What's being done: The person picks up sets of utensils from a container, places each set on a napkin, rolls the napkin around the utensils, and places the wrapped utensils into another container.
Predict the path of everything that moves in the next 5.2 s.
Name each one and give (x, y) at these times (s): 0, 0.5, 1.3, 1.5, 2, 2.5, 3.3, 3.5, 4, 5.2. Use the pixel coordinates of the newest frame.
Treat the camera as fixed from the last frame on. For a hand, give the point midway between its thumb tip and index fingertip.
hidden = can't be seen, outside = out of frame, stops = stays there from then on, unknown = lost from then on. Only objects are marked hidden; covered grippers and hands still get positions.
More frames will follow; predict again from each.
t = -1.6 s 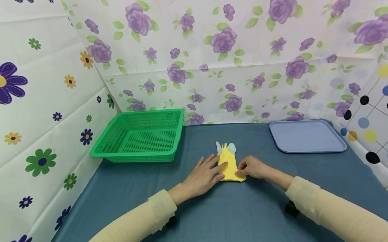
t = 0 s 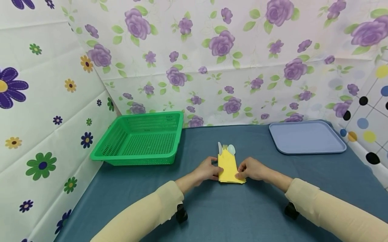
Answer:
yellow napkin-wrapped utensil set: (229, 165) (228, 164) (226, 156) (226, 155) (224, 153) (224, 150) (223, 148) (223, 148) (222, 147) (219, 144)
left hand: (218, 164) (222, 170) (225, 160) (225, 160) (224, 157) (223, 156) (222, 153) (222, 152) (222, 152) (219, 150)
right hand: (234, 176) (234, 176) (233, 168) (232, 166) (232, 164) (231, 163) stops

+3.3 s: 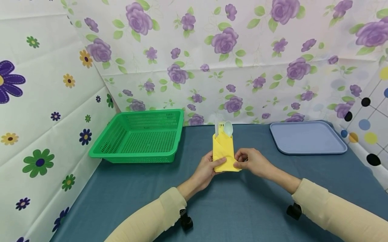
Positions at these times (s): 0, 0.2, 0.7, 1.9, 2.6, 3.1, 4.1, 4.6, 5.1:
right hand: (230, 162) (230, 162) (230, 162) (230, 160) (231, 159) (231, 155) stops

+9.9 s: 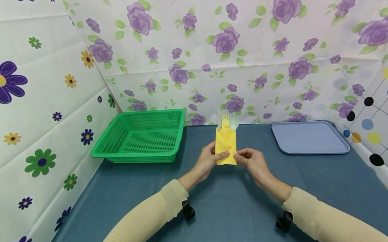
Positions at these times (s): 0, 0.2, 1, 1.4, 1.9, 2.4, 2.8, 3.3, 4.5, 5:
yellow napkin-wrapped utensil set: (226, 139) (226, 140) (222, 136) (223, 136) (220, 134) (215, 131) (209, 130) (198, 127) (179, 123) (173, 124)
left hand: (225, 146) (226, 147) (222, 144) (222, 143) (219, 140) (212, 136) (205, 135) (195, 132) (177, 128) (171, 129)
right hand: (231, 154) (231, 154) (228, 151) (229, 151) (225, 149) (222, 145) (215, 144) (204, 141) (183, 136) (178, 136)

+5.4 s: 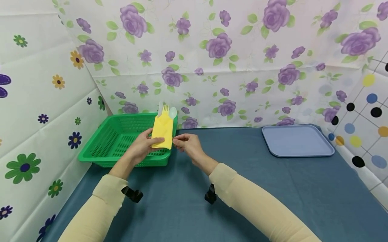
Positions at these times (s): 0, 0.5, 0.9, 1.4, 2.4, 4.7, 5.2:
yellow napkin-wrapped utensil set: (163, 128) (159, 129) (158, 130) (155, 132) (159, 140) hidden (162, 144)
left hand: (162, 133) (158, 133) (156, 134) (152, 135) (158, 144) unknown

